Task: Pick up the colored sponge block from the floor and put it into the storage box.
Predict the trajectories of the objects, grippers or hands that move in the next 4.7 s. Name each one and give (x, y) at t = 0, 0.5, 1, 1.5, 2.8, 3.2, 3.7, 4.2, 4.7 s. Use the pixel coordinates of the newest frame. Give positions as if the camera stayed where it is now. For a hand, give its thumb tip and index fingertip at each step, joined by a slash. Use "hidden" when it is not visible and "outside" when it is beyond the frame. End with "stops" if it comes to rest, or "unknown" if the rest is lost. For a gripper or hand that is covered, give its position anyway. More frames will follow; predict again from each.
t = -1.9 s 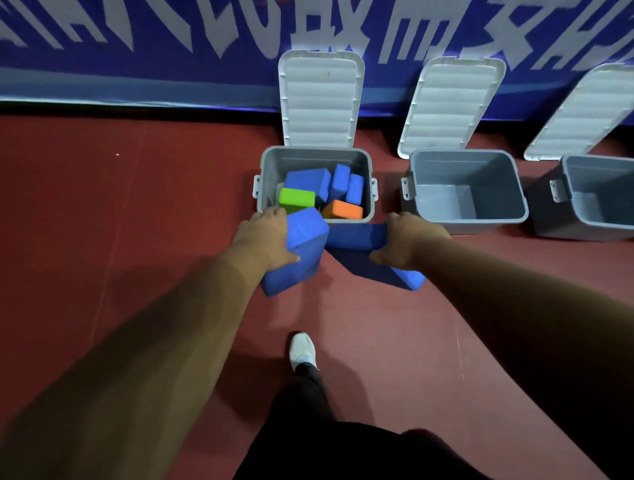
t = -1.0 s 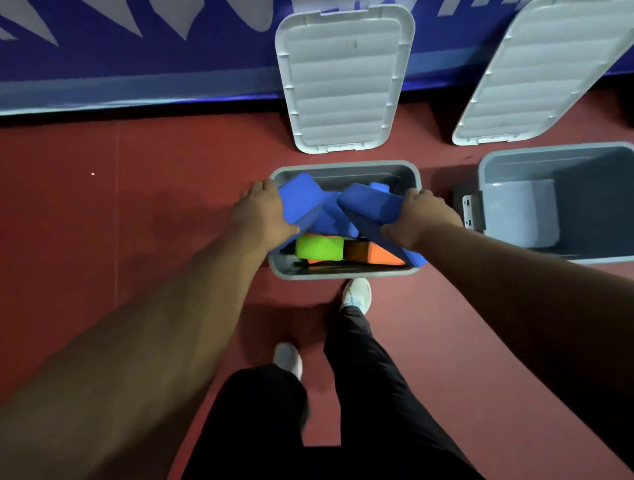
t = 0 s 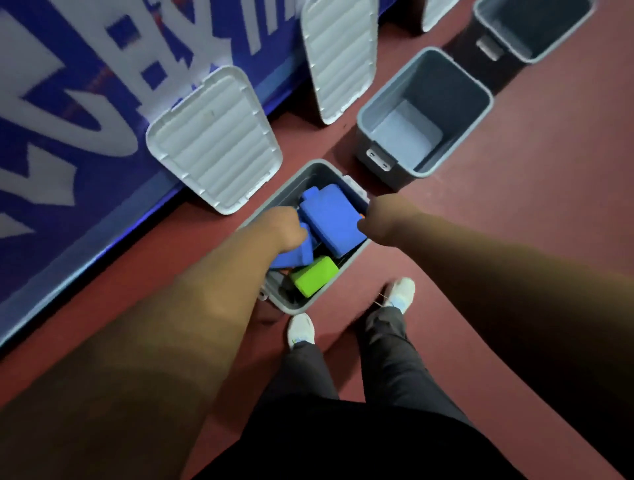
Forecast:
left hand: (297, 231)/(292, 233) (524, 313)/(503, 300) outside outside outside outside outside outside outside
right hand: (362, 220)/(376, 223) (607, 363)/(608, 375) outside outside outside outside outside outside outside

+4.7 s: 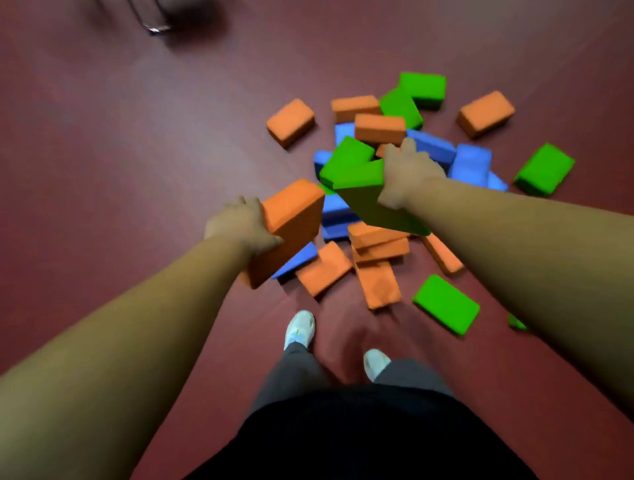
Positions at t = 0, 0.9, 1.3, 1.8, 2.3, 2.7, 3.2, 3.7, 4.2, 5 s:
orange sponge block: (284, 228) outside outside outside outside outside outside outside hidden hidden
green sponge block: (371, 194) outside outside outside outside outside outside outside outside hidden
left hand: (282, 240)/(255, 213) outside outside outside outside outside outside outside outside outside
right hand: (387, 196)/(393, 163) outside outside outside outside outside outside outside outside outside

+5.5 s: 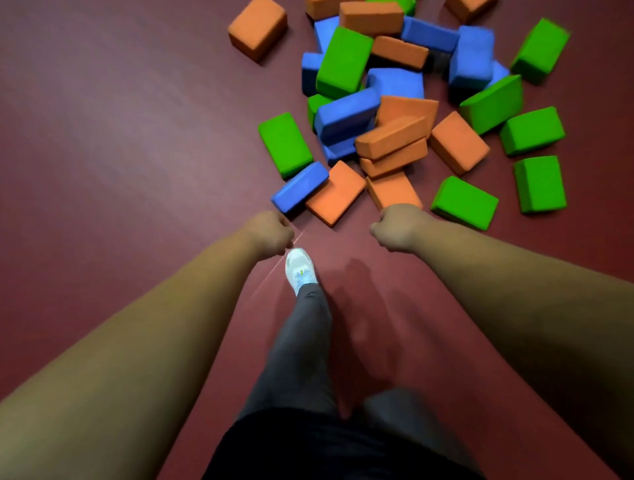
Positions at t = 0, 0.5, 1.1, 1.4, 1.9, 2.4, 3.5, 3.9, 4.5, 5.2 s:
blue sponge block: (300, 187) (300, 187) (290, 190) (285, 187) (277, 182) (261, 210) (93, 476) outside outside outside
orange sponge block: (336, 192) (336, 192) (335, 190) (332, 193) (311, 215) (302, 206) (57, 431) outside outside outside
left hand: (284, 230)/(289, 241) (309, 184)/(307, 185) (320, 189)/(306, 165) (313, 182)/(301, 167) (287, 191)/(264, 171) (266, 218)/(242, 211) outside outside outside outside
right hand: (374, 221)/(382, 234) (368, 174)/(372, 179) (348, 184)/(357, 170) (340, 183)/(356, 166) (320, 198)/(330, 195) (300, 206)/(312, 186) (63, 423)/(34, 420) outside outside outside

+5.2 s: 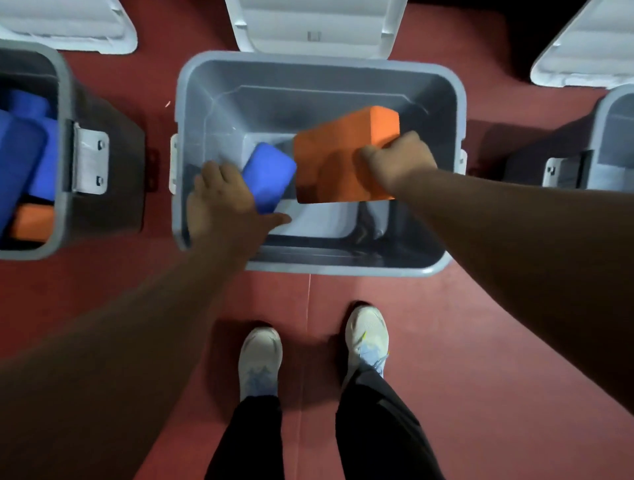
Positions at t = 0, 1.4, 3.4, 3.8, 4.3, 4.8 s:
blue sponge block: (266, 175) (291, 214) stops
left hand: (291, 219)/(229, 188) (318, 313)/(326, 307) outside outside outside outside
right hand: (368, 145)/(399, 145) (394, 369)/(394, 368) outside outside outside outside

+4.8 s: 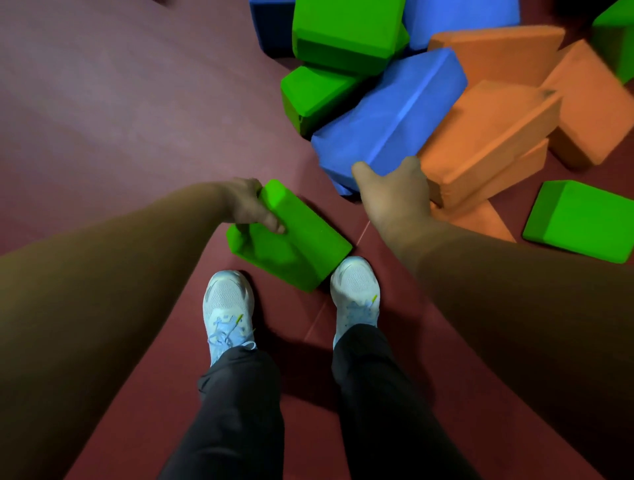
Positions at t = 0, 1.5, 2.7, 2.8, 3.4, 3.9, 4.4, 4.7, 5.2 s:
green sponge block: (292, 238) outside outside outside outside outside outside hidden hidden
blue sponge block: (391, 119) outside outside outside outside outside outside hidden hidden
left hand: (283, 233)/(263, 204) outside outside outside outside outside outside outside outside
right hand: (360, 164)/(390, 171) outside outside outside outside outside outside outside outside

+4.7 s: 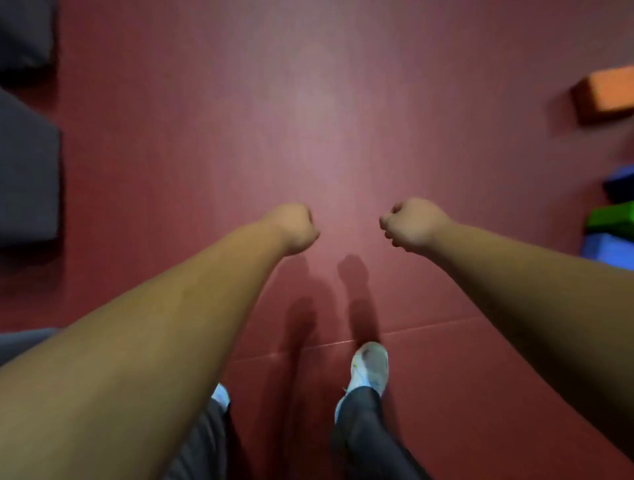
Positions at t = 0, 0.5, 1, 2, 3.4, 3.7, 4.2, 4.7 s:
orange sponge block: (604, 94) (604, 94) (604, 94) (604, 94) (631, 117) (628, 123) outside outside
blue sponge block: (620, 183) (620, 183) (620, 183) (620, 183) outside outside outside outside
left hand: (314, 229)/(305, 230) (593, 223)/(574, 228) (596, 135)/(585, 144) outside (630, 110)/outside (622, 114)/(633, 90) outside outside
right hand: (388, 217)/(392, 234) (629, 260)/(617, 270) outside outside outside outside outside outside

